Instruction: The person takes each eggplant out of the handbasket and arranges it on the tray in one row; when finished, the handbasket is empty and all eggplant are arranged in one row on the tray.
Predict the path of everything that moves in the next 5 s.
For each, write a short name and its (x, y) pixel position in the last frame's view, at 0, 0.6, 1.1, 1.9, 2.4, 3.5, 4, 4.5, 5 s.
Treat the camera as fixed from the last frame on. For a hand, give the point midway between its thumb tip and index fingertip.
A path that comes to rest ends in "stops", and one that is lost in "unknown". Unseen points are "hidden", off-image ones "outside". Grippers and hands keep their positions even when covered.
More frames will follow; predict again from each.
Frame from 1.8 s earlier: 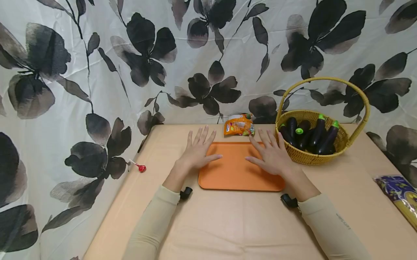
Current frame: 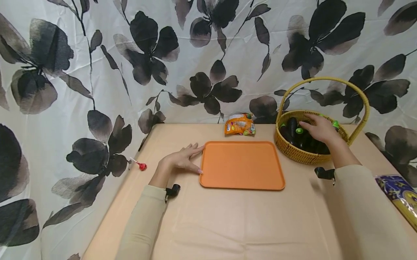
dark purple eggplant with green stem: (303, 128) (303, 125) (300, 125) (299, 119) (298, 116) (265, 126) (248, 134) (245, 143) (237, 151)
right hand: (303, 117) (301, 119) (298, 120) (300, 117) (300, 113) (275, 127) (262, 132) (256, 129) (242, 129)

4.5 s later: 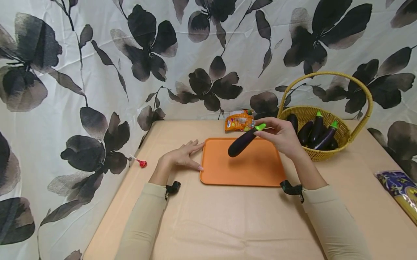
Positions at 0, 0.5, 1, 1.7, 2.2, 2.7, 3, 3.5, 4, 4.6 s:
dark purple eggplant with green stem: (244, 142) (236, 150) (229, 155) (222, 153) (219, 155) (214, 156) (212, 157) stops
right hand: (255, 128) (241, 127) (228, 137) (218, 141) (213, 147) (209, 151) (207, 152) (206, 150) (215, 143) (246, 127)

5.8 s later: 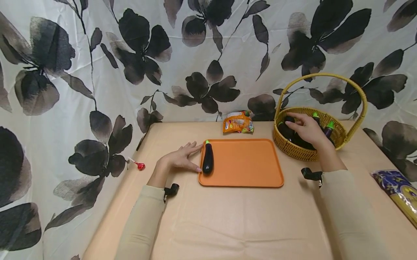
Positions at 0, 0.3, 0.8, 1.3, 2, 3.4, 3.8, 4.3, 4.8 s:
dark purple eggplant with green stem: (284, 131) (284, 131) (284, 131) (286, 135) (287, 134) (279, 127) (264, 129) (245, 137) (231, 149)
right hand: (286, 117) (286, 123) (284, 128) (283, 131) (284, 130) (280, 123) (264, 124) (243, 133) (227, 147)

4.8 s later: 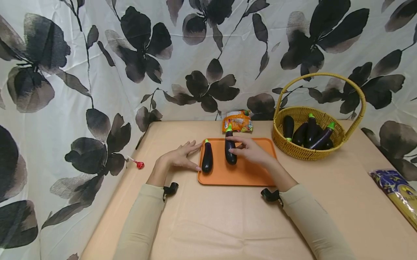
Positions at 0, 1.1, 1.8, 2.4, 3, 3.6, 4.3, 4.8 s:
dark purple eggplant with green stem: (230, 147) (221, 158) stops
right hand: (226, 144) (215, 155) (213, 154) (216, 153) (229, 138) (259, 121) (289, 117) (312, 118)

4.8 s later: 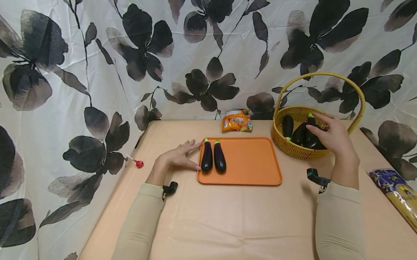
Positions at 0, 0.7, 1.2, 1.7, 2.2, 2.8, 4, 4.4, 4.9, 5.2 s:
dark purple eggplant with green stem: (319, 142) (321, 137) (318, 136) (311, 132) (309, 134) (309, 124) (274, 116) (256, 124) (241, 138) (237, 147)
right hand: (312, 117) (321, 122) (317, 129) (309, 130) (305, 132) (306, 119) (274, 111) (254, 122) (236, 137) (232, 146)

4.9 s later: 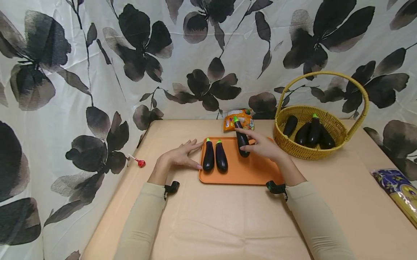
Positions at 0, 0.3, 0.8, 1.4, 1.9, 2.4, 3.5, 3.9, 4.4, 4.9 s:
dark purple eggplant with green stem: (242, 139) (238, 148) (235, 154) (231, 157) stops
right hand: (237, 138) (233, 147) (228, 153) (228, 154) (229, 150) (239, 135) (277, 119) (294, 122) (310, 126) (312, 127)

